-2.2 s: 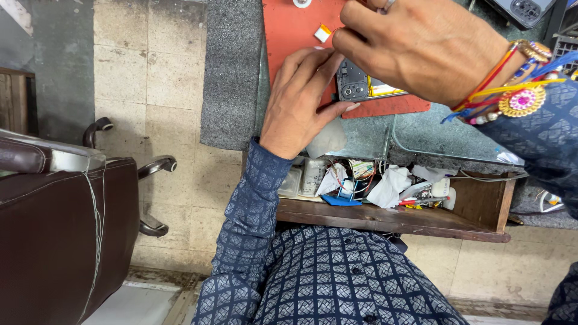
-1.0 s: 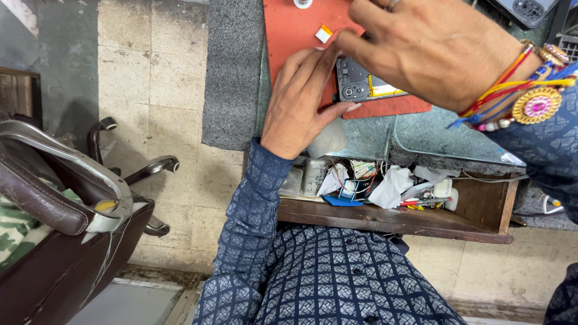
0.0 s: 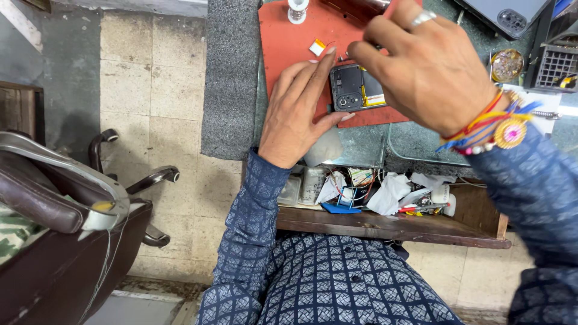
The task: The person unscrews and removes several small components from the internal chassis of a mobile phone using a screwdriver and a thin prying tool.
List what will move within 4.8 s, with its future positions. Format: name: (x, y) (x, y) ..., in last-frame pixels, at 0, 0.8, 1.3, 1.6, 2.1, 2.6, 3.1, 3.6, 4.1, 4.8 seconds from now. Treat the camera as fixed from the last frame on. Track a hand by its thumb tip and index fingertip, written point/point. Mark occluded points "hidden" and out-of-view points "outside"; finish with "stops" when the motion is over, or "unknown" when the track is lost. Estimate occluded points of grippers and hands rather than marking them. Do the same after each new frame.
dark phone with back cover removed: (372, 88) (374, 84) (374, 86) (372, 86) (366, 93) (363, 99) (366, 93) (367, 93) (367, 93) (370, 88)
silver screwdriver with red cap: (383, 14) (367, 76) (368, 77) (366, 74) hidden hidden hidden hidden hidden (351, 73)
left hand: (348, 118)/(329, 48) (348, 118)/(328, 46) (349, 121)/(331, 45) (350, 120)/(330, 46) (350, 119)/(329, 49) (352, 115)/(325, 63) (349, 113)/(324, 56) (351, 113)/(325, 55) (352, 115)/(325, 58) (350, 118)/(328, 46)
right hand: (373, 65)/(368, 53) (370, 76)/(373, 75) (375, 78)/(375, 73) (382, 76)/(369, 68) (364, 67)/(365, 51) (356, 76)/(343, 50) (354, 89)/(329, 43) (352, 109)/(327, 42) (359, 85)/(332, 43) (381, 84)/(365, 66)

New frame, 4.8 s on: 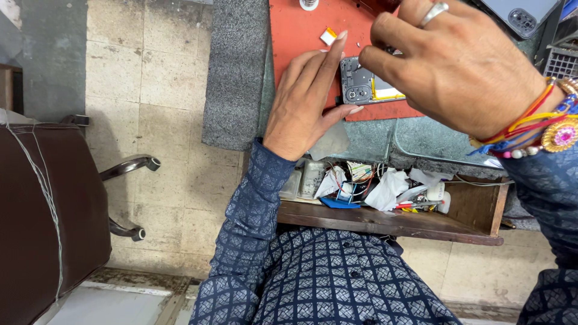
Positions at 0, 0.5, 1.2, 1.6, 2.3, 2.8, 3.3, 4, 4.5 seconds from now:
dark phone with back cover removed: (379, 83) (378, 84) (361, 92) (370, 90) (371, 86) (371, 85) (376, 83) (379, 78) (359, 84)
silver screwdriver with red cap: (365, 65) hidden hidden hidden (375, 57) (380, 60) (385, 62) (374, 80) hidden
right hand: (395, 77)/(380, 58) (391, 84)/(376, 64) (377, 86)/(350, 47) (379, 82)/(362, 50) (386, 84)/(366, 53) (389, 87)/(372, 66) (391, 88)/(372, 66) (394, 82)/(380, 77) (382, 101)/(370, 78)

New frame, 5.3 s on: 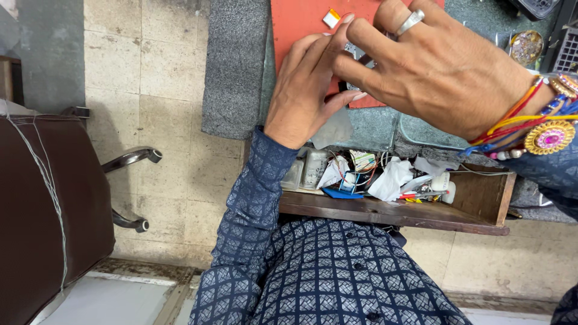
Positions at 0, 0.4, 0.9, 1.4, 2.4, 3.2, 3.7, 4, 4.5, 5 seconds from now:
dark phone with back cover removed: (363, 65) (366, 73) (367, 71) (370, 66) (370, 65) (369, 64) (370, 62) (367, 63) (382, 62) (394, 59)
silver screwdriver with red cap: hidden hidden hidden hidden hidden hidden hidden hidden (388, 65) (398, 73)
right hand: (368, 96)/(347, 50) (376, 79)/(359, 41) (360, 106)/(357, 54) (398, 84)/(384, 65) (380, 86)/(366, 42) (392, 85)/(370, 54) (390, 86)/(371, 57) (397, 96)/(387, 66) (392, 83)/(383, 63) (405, 81)/(398, 71)

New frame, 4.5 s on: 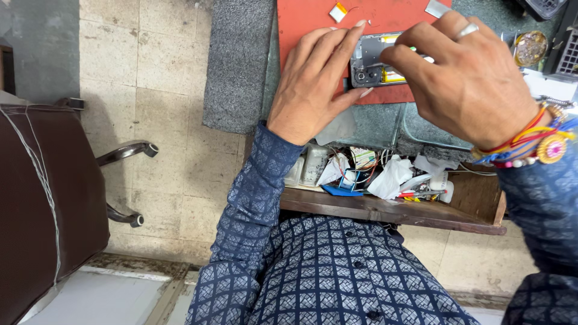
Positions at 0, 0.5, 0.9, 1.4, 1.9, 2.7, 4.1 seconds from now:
dark phone with back cover removed: (387, 60) (399, 57) (399, 57) (397, 58) (387, 59) (373, 64) (379, 60)
silver screwdriver with red cap: (394, 62) (402, 71) (402, 69) (395, 82) (387, 68) (371, 68) (394, 68)
right hand: (397, 80)/(389, 60) (409, 79)/(403, 68) (409, 76)/(403, 64) (413, 86)/(387, 77) (394, 97)/(385, 72) (378, 96)/(362, 56) (402, 98)/(385, 76)

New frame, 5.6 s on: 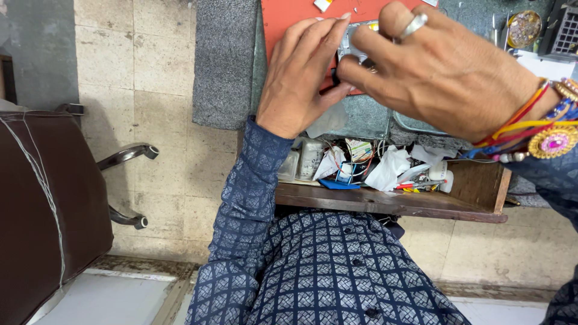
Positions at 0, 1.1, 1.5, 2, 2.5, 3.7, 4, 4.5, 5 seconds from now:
dark phone with back cover removed: (367, 49) (369, 48) (370, 50) (393, 46) (388, 46) (389, 47) (387, 47) (383, 50) (392, 56)
silver screwdriver with red cap: (368, 63) (381, 55) (382, 53) (413, 75) (408, 80) hidden hidden hidden hidden
left hand: (346, 89)/(345, 18) (353, 85)/(345, 18) (352, 86)/(345, 16) (349, 92)/(356, 32) (347, 108)/(352, 27) (349, 92)/(350, 13) (348, 89)/(348, 10) (344, 92)/(344, 11) (356, 93)/outside
right hand: (379, 86)/(360, 63) (378, 87)/(372, 54) (384, 87)/(372, 61) (405, 78)/(405, 66) (400, 81)/(403, 76) outside (430, 194)/(422, 191) (389, 264)/(386, 263) (411, 121)/(426, 96)

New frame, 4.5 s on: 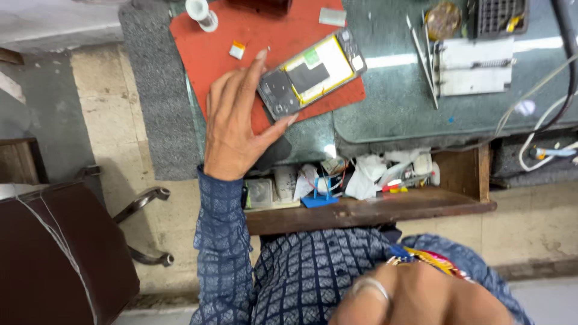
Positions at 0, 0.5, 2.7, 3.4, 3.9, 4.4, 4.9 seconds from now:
dark phone with back cover removed: (312, 74) (309, 84) (260, 80) (260, 81) (283, 93) (246, 70) (264, 102)
thin metal ejector pin: hidden hidden hidden (302, 71) (336, 74) (340, 76) (307, 78)
left hand: (292, 117)/(258, 53) (292, 121)/(201, 57) (276, 75)/(204, 23) (286, 80)/(210, 26) (322, 121)/(246, 34) (241, 63)/(246, 32) (254, 84)/(264, 48)
right hand: (357, 278)/(355, 277) (335, 142)/(333, 121) outside (314, 77)/(317, 68) (348, 77)/(355, 70) (355, 80)/(361, 82) (323, 82)/(328, 78)

